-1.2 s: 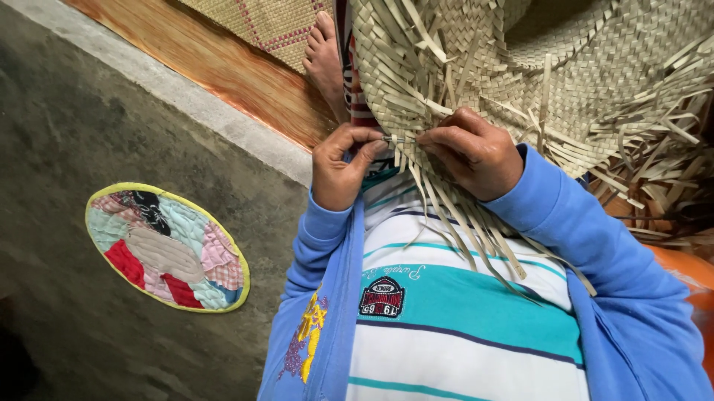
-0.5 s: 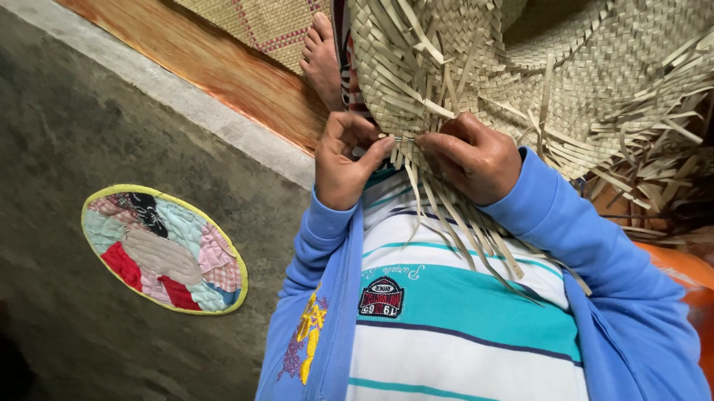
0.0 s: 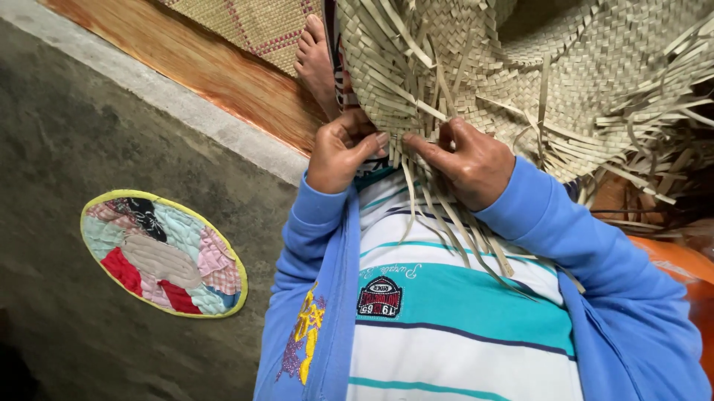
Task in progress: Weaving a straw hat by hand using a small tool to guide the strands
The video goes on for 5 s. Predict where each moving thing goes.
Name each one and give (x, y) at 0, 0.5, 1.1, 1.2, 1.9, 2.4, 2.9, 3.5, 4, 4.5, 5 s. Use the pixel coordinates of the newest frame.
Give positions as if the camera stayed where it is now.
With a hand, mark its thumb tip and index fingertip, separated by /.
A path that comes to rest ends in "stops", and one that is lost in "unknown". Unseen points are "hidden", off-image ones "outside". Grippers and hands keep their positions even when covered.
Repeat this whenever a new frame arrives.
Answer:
woven straw hat: (518, 65) (518, 70) (509, 18) (511, 17) (541, 48) (506, 48) (532, 59) (541, 67) (531, 61) (531, 66) (530, 70)
small metal weaving tool: hidden hidden hidden hidden hidden (376, 143) (396, 128) (409, 132) (408, 131) (406, 137) (412, 143)
left hand: (386, 135)/(378, 126) (380, 134)/(379, 128) (380, 131)/(362, 124) (378, 130)/(357, 126) (386, 150)/(369, 123) (376, 128)/(365, 110) (381, 134)/(376, 121) (400, 145)/(392, 139) (385, 141)/(381, 138) stops
right hand: (430, 150)/(410, 141) (499, 153)/(479, 136) (572, 152)/(579, 128) (547, 142)/(544, 122) (401, 137)/(389, 126) (386, 144)/(377, 138) (398, 135)/(396, 129) (408, 139)/(405, 135) (426, 138)/(419, 127) (432, 147)/(425, 146) (433, 154)/(423, 141)

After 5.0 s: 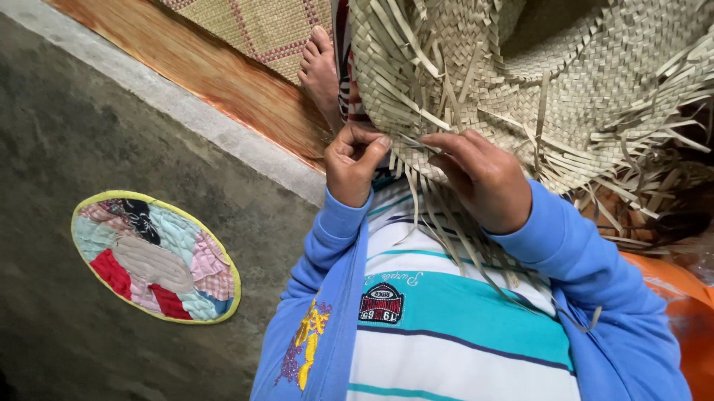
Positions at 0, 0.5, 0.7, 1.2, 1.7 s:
small metal weaving tool: (415, 143) (425, 159) (418, 160) (405, 153) (399, 148)
right hand: (435, 154)/(426, 140) (434, 167)/(427, 153) (433, 169)/(425, 156) (425, 169)/(408, 150) (423, 168)/(406, 149)

